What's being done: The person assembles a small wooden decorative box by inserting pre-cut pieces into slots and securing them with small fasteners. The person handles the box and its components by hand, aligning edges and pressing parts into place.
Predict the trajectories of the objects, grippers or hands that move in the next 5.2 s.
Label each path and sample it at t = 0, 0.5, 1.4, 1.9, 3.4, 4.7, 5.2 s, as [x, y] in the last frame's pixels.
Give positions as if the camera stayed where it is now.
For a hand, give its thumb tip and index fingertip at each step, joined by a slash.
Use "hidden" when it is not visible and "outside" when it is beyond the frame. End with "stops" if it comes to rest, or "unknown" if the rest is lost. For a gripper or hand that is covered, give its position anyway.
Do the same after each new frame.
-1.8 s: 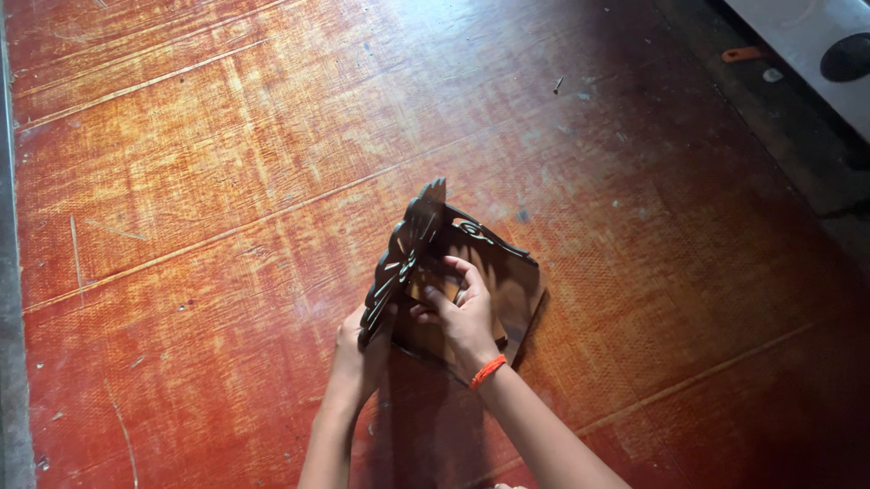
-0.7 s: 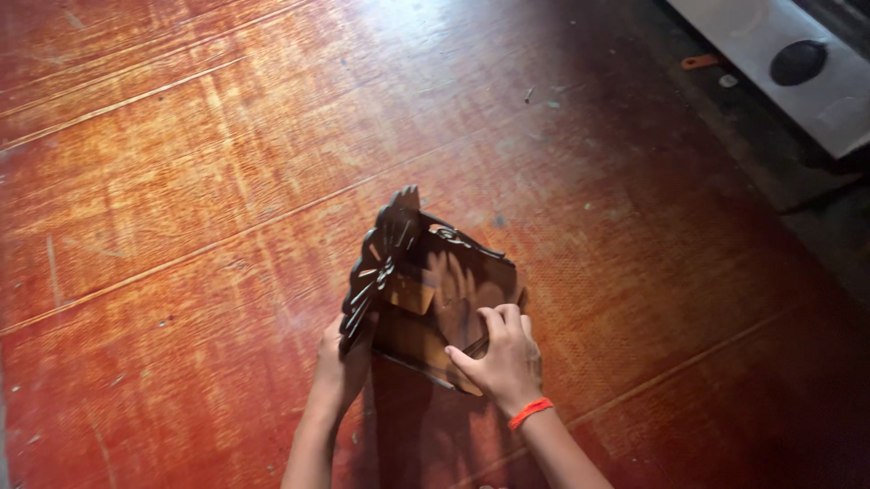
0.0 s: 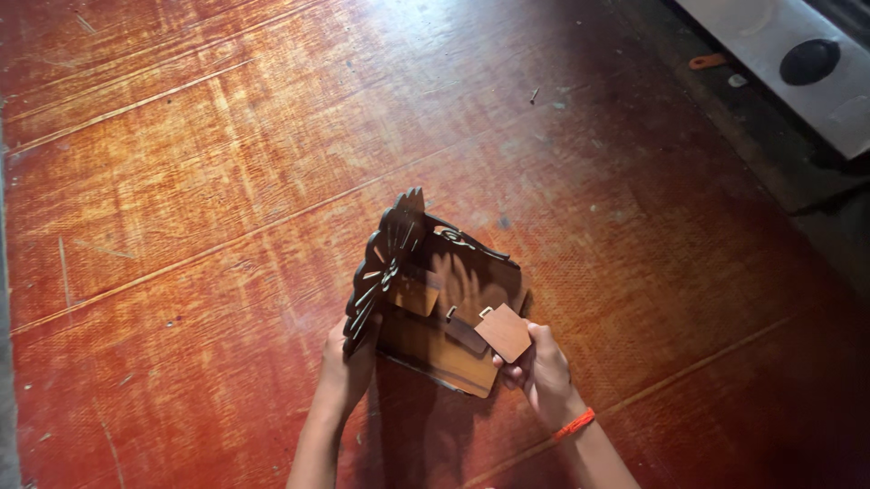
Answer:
wooden decorative box with fan-shaped back: [427, 299] [429, 295] [425, 294] [426, 294] [420, 285] stops
small wooden shelf piece with tab: [503, 331] [474, 334] [451, 351] [419, 334] [407, 323] stops
left hand: [376, 316]/[379, 312] [377, 314]/[381, 310] [375, 310]/[390, 311] [375, 311]/[394, 309] [374, 306]/[385, 291] stops
right hand: [530, 324]/[498, 327] [483, 335]/[475, 338] [442, 358]/[443, 345] [412, 348]/[424, 335] [413, 321]/[418, 315] [409, 325]/[410, 317] [405, 321]/[406, 314]

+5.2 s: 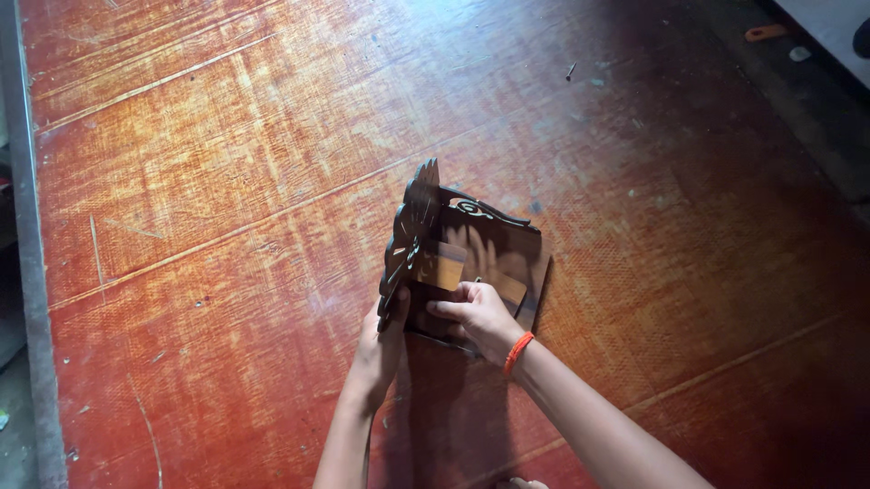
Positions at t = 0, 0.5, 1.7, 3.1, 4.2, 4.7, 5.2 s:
wooden decorative box with fan-shaped back: [449, 265] [452, 265] [455, 257] [417, 279] [422, 290] stops
small wooden shelf piece with tab: [427, 303] [428, 303] [435, 302] [398, 316] [393, 323] stops
small wooden shelf piece with tab: [507, 289] [507, 289] [507, 289] [480, 263] [453, 242] [465, 263] [480, 270]
left hand: [401, 291]/[413, 281] [402, 291]/[418, 289] [404, 291]/[420, 287] [363, 308]/[366, 305] stops
right hand: [431, 306]/[431, 299] [431, 304]/[433, 298] [425, 300]/[417, 295] [476, 265]/[478, 258] [456, 257]/[458, 248] [490, 282]/[475, 267] [481, 289]/[498, 265]

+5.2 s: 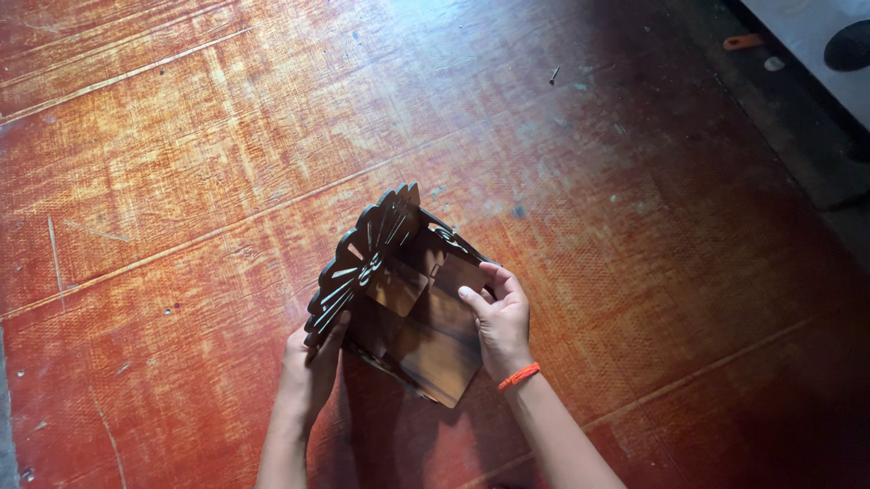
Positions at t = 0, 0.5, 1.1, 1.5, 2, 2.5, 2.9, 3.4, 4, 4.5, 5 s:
wooden decorative box with fan-shaped back: [400, 293] [400, 294] [404, 295] [409, 297] [409, 293] [408, 302] [414, 298] [402, 287] [381, 286] [383, 255] [383, 245]
small wooden shelf piece with tab: [374, 329] [374, 330] [377, 330] [384, 339] [385, 336] [384, 348] [395, 344] [396, 337] [401, 330] hidden hidden
small wooden shelf piece with tab: [459, 277] [450, 260] [447, 244] [438, 242] [439, 240] [435, 241] [436, 238] [406, 234] [352, 253] [339, 248] hidden
left hand: [344, 319]/[349, 314] [345, 319]/[350, 318] [346, 323]/[350, 324] [345, 370]/[352, 316] [352, 249]/[376, 228] [348, 266]/[368, 265] [361, 274]/[373, 258] [340, 258]/[368, 240] [365, 380]/[367, 350] [452, 341]/[448, 329] [316, 333]/[286, 312]
right hand: [462, 290]/[480, 264] [456, 267]/[458, 262] [444, 253]/[450, 252] [437, 253]/[442, 257] [439, 249]/[442, 252] [432, 249]/[439, 255] [431, 247]/[435, 247] [406, 238]/[408, 242] [472, 263]/[476, 237] [496, 314]/[501, 301] [465, 328]/[481, 302]

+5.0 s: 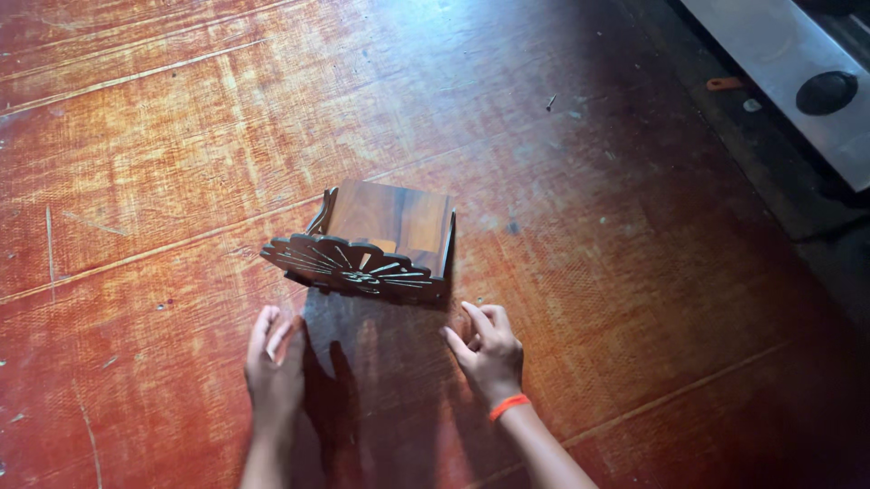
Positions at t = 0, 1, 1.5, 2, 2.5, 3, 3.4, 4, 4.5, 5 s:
wooden decorative box with fan-shaped back: [374, 247] [368, 233] [364, 229] [359, 251] [352, 261] [302, 268] [272, 271] [284, 244] [284, 243] [315, 253]
small wooden shelf piece with tab: hidden hidden hidden [393, 267] [384, 294] [270, 305] [239, 301] [259, 287] [258, 285] [285, 289]
small wooden shelf piece with tab: hidden hidden hidden [318, 245] [311, 246] [324, 227] [311, 237] [313, 206] [312, 206] [347, 218]
left hand: [300, 330]/[272, 307] [319, 318]/[307, 282] [328, 301]/[302, 282] [320, 320]/[290, 271] [411, 363]/[355, 320] [264, 357]/[238, 339] [283, 379]/[265, 368] [324, 349]/[302, 349] [328, 349]/[303, 349] [331, 359]/[312, 354]
right hand: [447, 333]/[464, 309] [449, 260]/[447, 245] [445, 258]/[449, 239] [428, 339]/[424, 323] [451, 288]/[433, 239] [361, 394]/[347, 353] [334, 336]/[320, 300] [302, 288]/[288, 271] [289, 305]/[289, 291] [379, 341]/[360, 319]

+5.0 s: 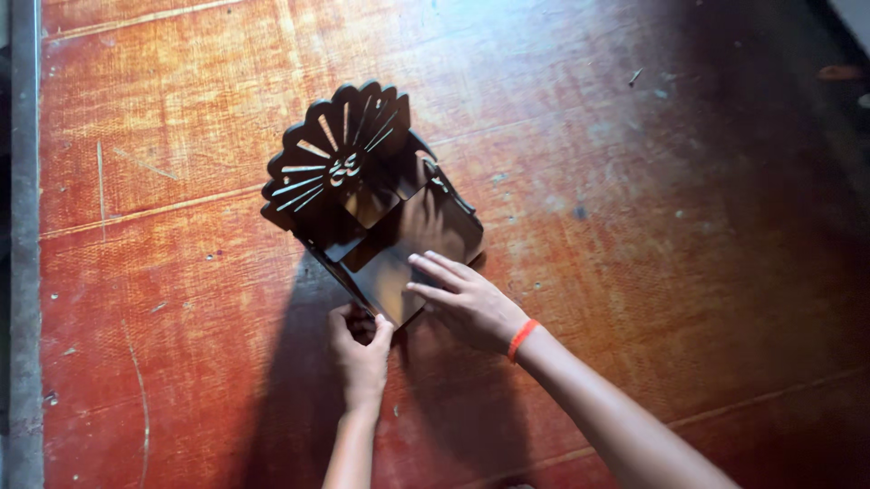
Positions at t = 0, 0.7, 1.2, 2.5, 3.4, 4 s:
wooden decorative box with fan-shaped back: [371, 211] [365, 193] [350, 193] [358, 185] [354, 197] [372, 197]
small wooden shelf piece with tab: [340, 244] [336, 234] [322, 233] [329, 230] [325, 234] [343, 229]
small wooden shelf piece with tab: [405, 177] [397, 164] [383, 160] [390, 162] [387, 165] [406, 166]
small dark fastener peg: hidden [423, 250] hidden hidden [411, 275] [466, 305]
left hand: [381, 318]/[362, 311] [432, 308]/[415, 271] [413, 305]/[397, 266] [406, 316]/[395, 269] [414, 329]/[409, 286] [455, 332]/[439, 303]
right hand: [433, 304]/[416, 280] [443, 296]/[439, 265] [382, 250]/[371, 221] [378, 234]/[396, 202] [434, 307]/[414, 282] [484, 325]/[478, 285]

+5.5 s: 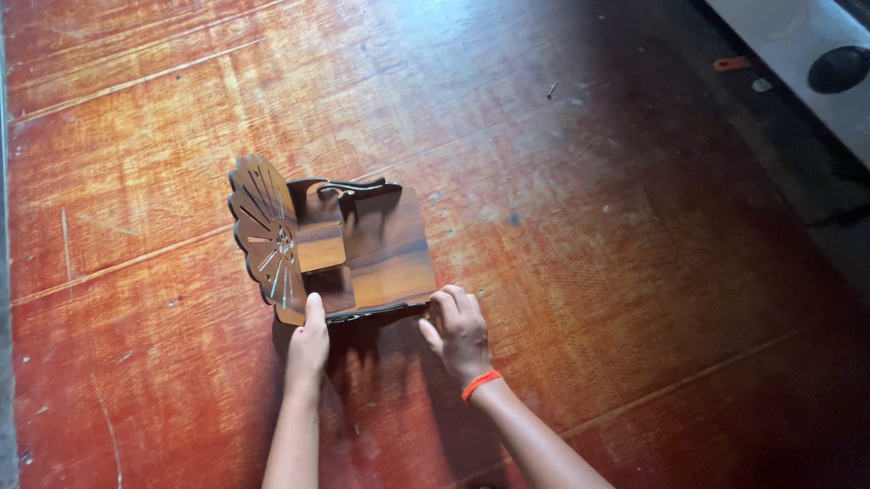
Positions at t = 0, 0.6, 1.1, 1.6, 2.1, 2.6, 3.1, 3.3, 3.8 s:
wooden decorative box with fan-shaped back: [326, 249] [250, 296] [324, 262] stops
small wooden shelf piece with tab: [330, 289] [277, 332] [373, 282] hidden hidden hidden hidden hidden hidden
small wooden shelf piece with tab: [318, 206] [230, 262] [282, 263] hidden hidden hidden hidden hidden hidden
left hand: [315, 293]/[334, 314] [254, 349]/[292, 369] [369, 357]/[311, 328] [430, 350]/[383, 325] [384, 354]/[384, 330] [354, 347]/[354, 339] [374, 351]/[364, 333] [372, 346]/[365, 334] [360, 354]/[337, 337]
right hand: [423, 320]/[437, 296] [419, 317]/[421, 280] [460, 346]/[439, 318] [446, 354]/[436, 343] [402, 356]/[388, 346] [361, 353]/[356, 331] [371, 353]/[364, 335] [374, 356]/[366, 342] [373, 343]/[359, 333]

